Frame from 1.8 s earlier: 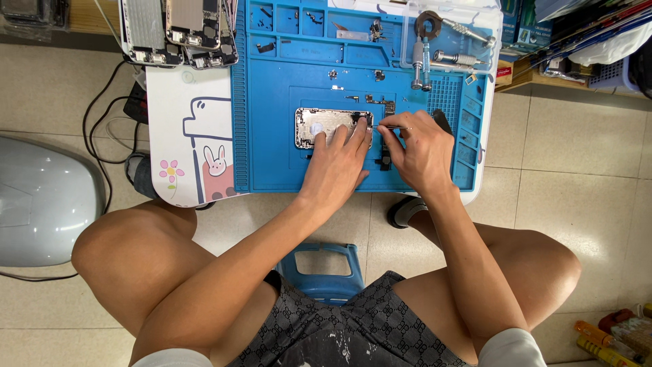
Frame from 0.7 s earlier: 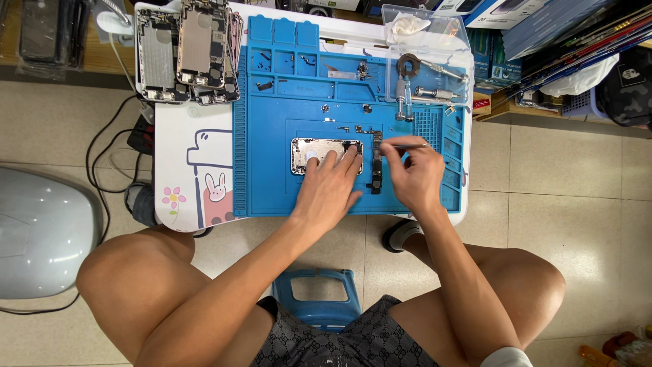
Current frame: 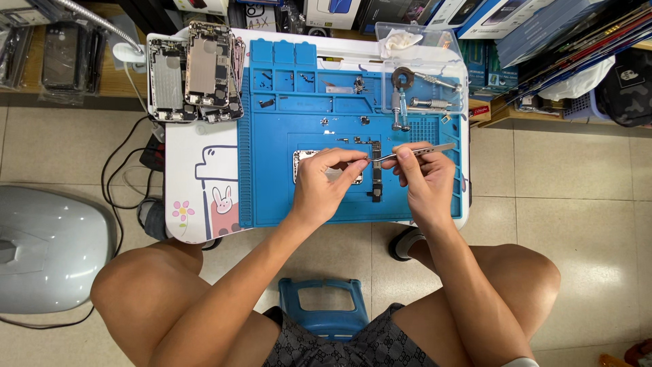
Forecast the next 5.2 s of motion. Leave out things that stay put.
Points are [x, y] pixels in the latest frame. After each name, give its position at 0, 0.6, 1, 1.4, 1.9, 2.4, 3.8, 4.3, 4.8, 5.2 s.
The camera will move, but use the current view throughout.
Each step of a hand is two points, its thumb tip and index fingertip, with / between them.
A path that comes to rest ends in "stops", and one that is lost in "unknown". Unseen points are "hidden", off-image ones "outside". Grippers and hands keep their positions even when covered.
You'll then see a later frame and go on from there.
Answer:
curved metal tweezers: [416, 152] [431, 173] [430, 204] [423, 205] [421, 206] [420, 205] [368, 209] [368, 209] [426, 172] [404, 159]
left hand: [363, 161]/[368, 156] [365, 168]/[368, 167] [368, 176]/[370, 172] [369, 179]/[372, 178] [369, 179]/[372, 177] [369, 181]/[372, 176] [332, 181]/[323, 197] [331, 179]/[326, 195] [337, 196]/[333, 188] [351, 200]/[353, 178]
right hand: [402, 149]/[392, 154] [404, 170]/[408, 162] [398, 192]/[400, 193] [394, 194]/[393, 195] [393, 194]/[393, 195] [393, 192]/[392, 194] [355, 207]/[355, 203] [357, 206]/[355, 203] [413, 166]/[412, 160] [403, 168]/[402, 154]

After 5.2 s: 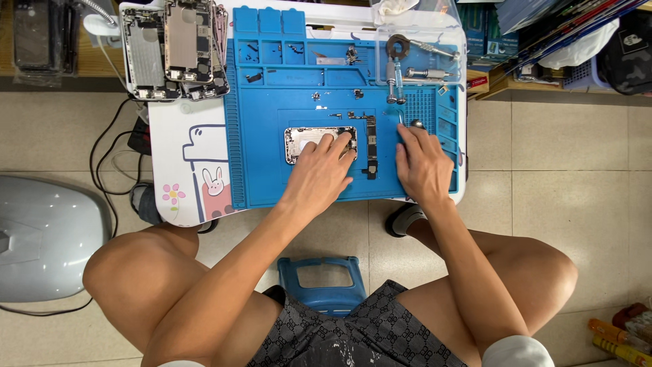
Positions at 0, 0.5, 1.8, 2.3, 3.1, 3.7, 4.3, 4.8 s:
silver precision screwdriver: [391, 80] [391, 80] [412, 128] [393, 137] [380, 138] [368, 137] [361, 137] [363, 138]
right hand: [400, 143]/[399, 127] [407, 119]/[410, 104] [391, 118]/[406, 121] [376, 130]/[382, 136] [366, 132]/[374, 138] [365, 129]/[367, 127] stops

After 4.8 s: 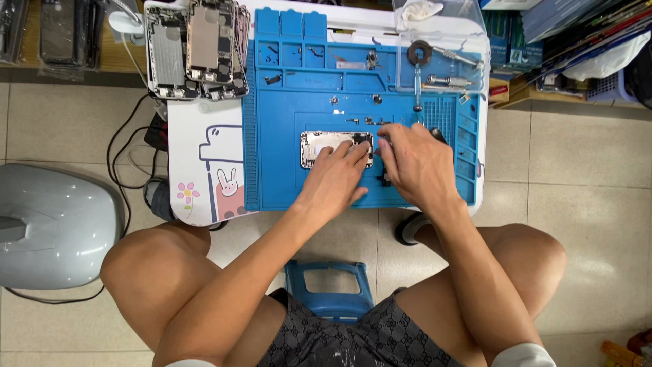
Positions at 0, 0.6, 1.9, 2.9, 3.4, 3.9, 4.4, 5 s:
curved metal tweezers: hidden hidden hidden [422, 149] [422, 149] [422, 149] [423, 145] [444, 151]
silver precision screwdriver: [382, 146] [381, 147] [388, 143] [442, 90] [424, 86] [408, 82] stops
right hand: [384, 140]/[383, 134] [385, 141]/[379, 133] [380, 150]/[384, 131] [436, 73]/[440, 63] [406, 75]/[407, 65] [439, 92]/[435, 90] [422, 147]/[418, 135] [445, 156]/[444, 144]

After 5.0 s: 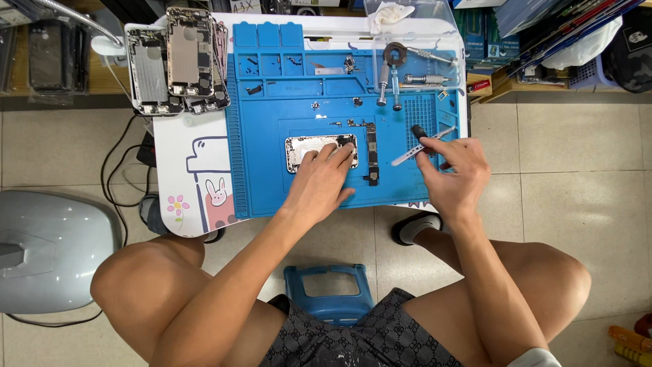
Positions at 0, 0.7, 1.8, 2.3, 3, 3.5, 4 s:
curved metal tweezers: [423, 146] [423, 148] [394, 147] [386, 151] [380, 150] [375, 154] [375, 154]
right hand: [425, 151]/[422, 139] [409, 146]/[406, 146] [379, 149]/[380, 144] [372, 154]/[373, 151] [370, 151]/[373, 151] stops

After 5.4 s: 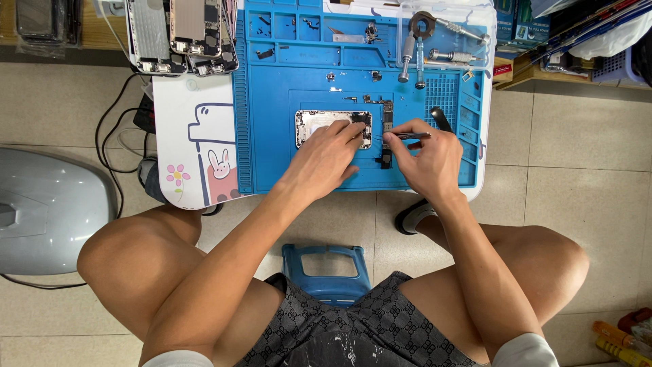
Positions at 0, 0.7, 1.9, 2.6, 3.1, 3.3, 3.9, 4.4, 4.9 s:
left hand: [363, 166]/[363, 140] [353, 144]/[358, 129] [357, 150]/[358, 141] [358, 151]/[359, 141] [359, 150]/[360, 140] [359, 151]/[360, 140] [357, 152]/[359, 140] [357, 153]/[359, 140] [362, 149]/[362, 138]
right hand: [392, 136]/[393, 135] [393, 136]/[393, 136] [385, 134]/[385, 135] [382, 133]/[384, 134] stops

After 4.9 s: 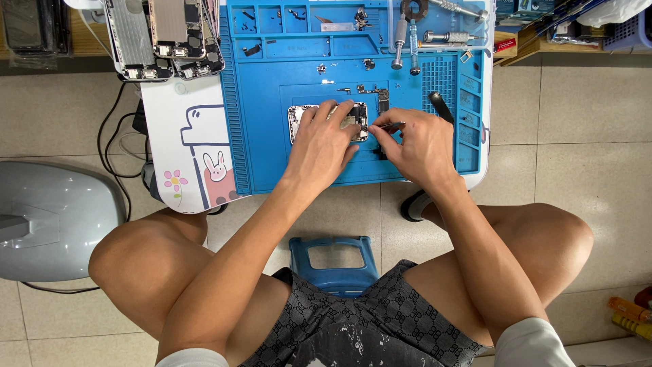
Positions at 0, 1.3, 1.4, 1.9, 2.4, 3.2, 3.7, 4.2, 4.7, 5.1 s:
curved metal tweezers: [389, 125] [386, 126] [386, 126] [381, 125] [377, 126] [372, 125] [403, 120] [399, 175] [374, 172] [375, 175]
left hand: [360, 142]/[359, 130] [354, 146]/[356, 134] [355, 145]/[357, 132] [354, 145]/[354, 132] [356, 144]/[356, 132] [355, 146]/[353, 135] [347, 146]/[353, 134] [341, 135]/[354, 131] [340, 128]/[353, 128] [343, 128]/[354, 130]
right hand: [376, 125]/[376, 124] [375, 125]/[375, 125] [375, 124]/[375, 125] [373, 125]/[373, 124] [368, 125]/[369, 125] [368, 125]/[368, 126] [383, 119]/[383, 119] [376, 169]/[377, 169] [358, 164]/[357, 165] [358, 168]/[359, 169]

